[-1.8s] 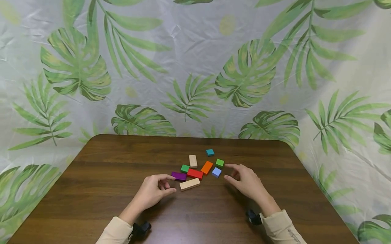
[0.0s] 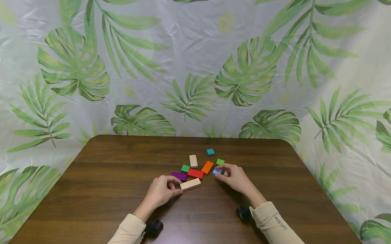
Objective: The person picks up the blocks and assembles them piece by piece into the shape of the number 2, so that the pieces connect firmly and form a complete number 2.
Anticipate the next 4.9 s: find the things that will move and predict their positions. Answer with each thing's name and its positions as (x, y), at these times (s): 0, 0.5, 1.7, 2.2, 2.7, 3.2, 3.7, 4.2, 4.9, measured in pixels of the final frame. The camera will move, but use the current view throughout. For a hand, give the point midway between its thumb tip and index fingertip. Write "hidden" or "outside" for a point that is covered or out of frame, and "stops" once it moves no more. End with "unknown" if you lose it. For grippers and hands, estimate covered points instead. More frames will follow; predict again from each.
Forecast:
long natural wood block: (191, 184) (191, 184) (180, 191) stops
left hand: (185, 187) (186, 187) (175, 191) stops
right hand: (218, 171) (217, 171) (209, 172) (207, 173) (204, 174) (203, 175) (204, 175) (206, 176) (211, 177)

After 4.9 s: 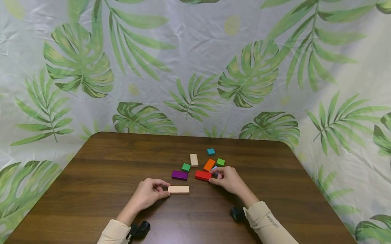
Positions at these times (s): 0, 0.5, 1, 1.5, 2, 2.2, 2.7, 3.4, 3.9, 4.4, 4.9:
red block: (203, 176) (208, 180) (210, 185) (206, 188) (202, 191) (201, 191) stops
right hand: (211, 176) (216, 180) (218, 184) (214, 187) (210, 190) (208, 191) (207, 192) (207, 193) (207, 193) (207, 192) (207, 186)

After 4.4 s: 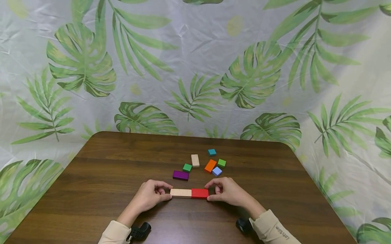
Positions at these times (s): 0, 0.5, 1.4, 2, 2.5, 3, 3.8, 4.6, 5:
right hand: (209, 193) (208, 186) (198, 174) (191, 175) (189, 175) stops

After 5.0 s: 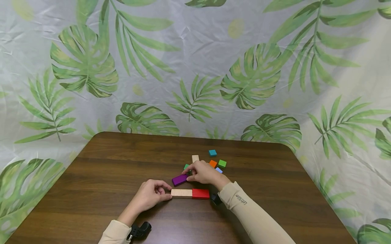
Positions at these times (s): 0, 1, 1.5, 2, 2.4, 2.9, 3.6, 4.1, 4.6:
right hand: (187, 176) (186, 177) (186, 179) (185, 180) (185, 180) (185, 180) (189, 177) (198, 170) (210, 164)

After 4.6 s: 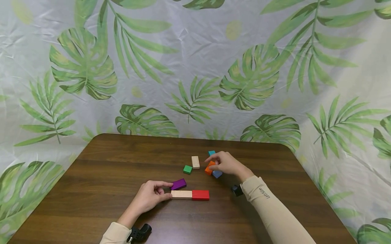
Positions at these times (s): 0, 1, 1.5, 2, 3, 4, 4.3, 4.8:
orange block: (210, 168) (210, 168) (208, 168) (206, 168) (209, 168) (201, 174) (197, 176) (194, 178)
right hand: (209, 165) (216, 163) (214, 163) (214, 165) (216, 165) (208, 172) (205, 173) (201, 176)

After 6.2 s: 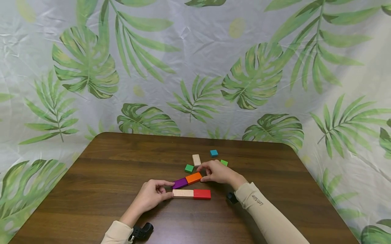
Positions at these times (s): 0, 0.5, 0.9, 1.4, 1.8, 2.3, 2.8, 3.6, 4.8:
light blue square block: (218, 176) (218, 176) (218, 176) (219, 174) (218, 174) (218, 175) (216, 174) (211, 173) (206, 173)
right hand: (201, 175) (209, 170) (216, 170) (222, 173) (222, 174) (221, 174) (219, 174) (213, 174) (209, 173)

